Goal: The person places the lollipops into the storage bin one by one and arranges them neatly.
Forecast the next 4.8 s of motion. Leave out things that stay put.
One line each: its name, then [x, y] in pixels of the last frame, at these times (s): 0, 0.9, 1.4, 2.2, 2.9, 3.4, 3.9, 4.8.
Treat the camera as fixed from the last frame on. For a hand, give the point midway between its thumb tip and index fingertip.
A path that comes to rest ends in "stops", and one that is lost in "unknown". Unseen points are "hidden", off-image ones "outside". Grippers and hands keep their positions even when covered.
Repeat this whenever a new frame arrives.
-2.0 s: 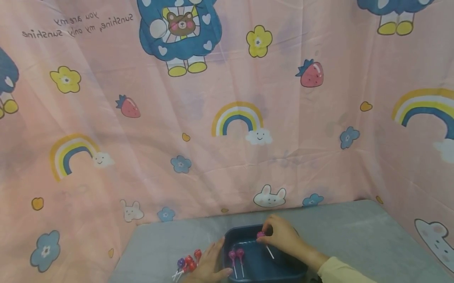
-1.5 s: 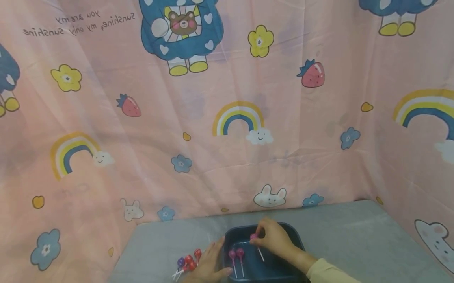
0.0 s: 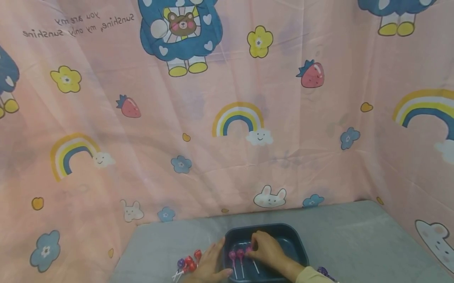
right hand: [255, 250] [255, 249] [255, 249] [254, 250] [254, 250] [255, 246] [262, 238] [307, 240]

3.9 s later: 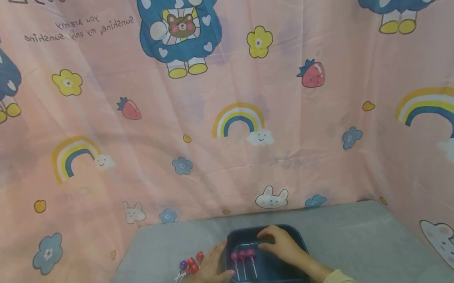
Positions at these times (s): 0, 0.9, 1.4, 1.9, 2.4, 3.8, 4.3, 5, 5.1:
purple lollipop: [326, 273] [326, 273] [326, 273] [325, 274] [326, 273] [312, 240] [286, 235] [265, 232] [263, 233]
right hand: [264, 240] [310, 241] [326, 265] [329, 268] [331, 271] [315, 235] [290, 231] [270, 230] [268, 229]

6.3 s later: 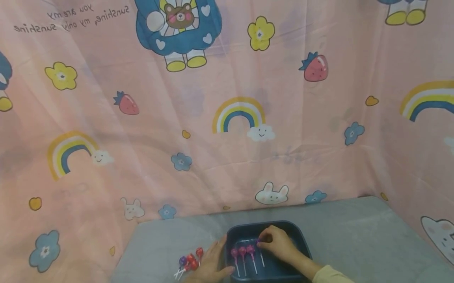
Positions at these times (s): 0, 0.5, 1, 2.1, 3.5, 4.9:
right hand: [264, 240] [264, 244] [264, 245] [263, 246] [276, 233] [305, 234]

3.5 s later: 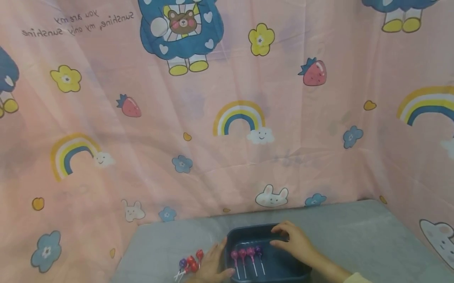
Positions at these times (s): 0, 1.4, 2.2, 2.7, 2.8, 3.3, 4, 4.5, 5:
left hand: [236, 251] [236, 251] [237, 251] [236, 250] [236, 250] [209, 238] [187, 254] [190, 259] [191, 261]
right hand: [276, 235] [305, 236] [308, 243] stops

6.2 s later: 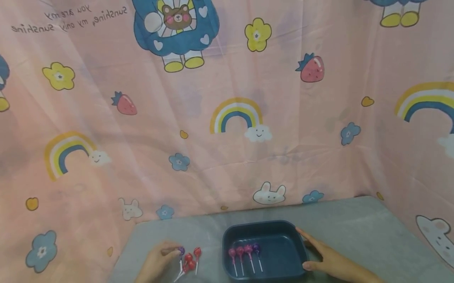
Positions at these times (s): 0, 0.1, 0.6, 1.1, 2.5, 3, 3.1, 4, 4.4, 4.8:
purple lollipop: [181, 252] [183, 251] [197, 242] [213, 236] [249, 232] [256, 235] [257, 236] [262, 244] stops
left hand: [189, 247] [190, 245] [204, 237] [221, 229] [257, 228] [264, 232] [265, 233] [269, 239] stops

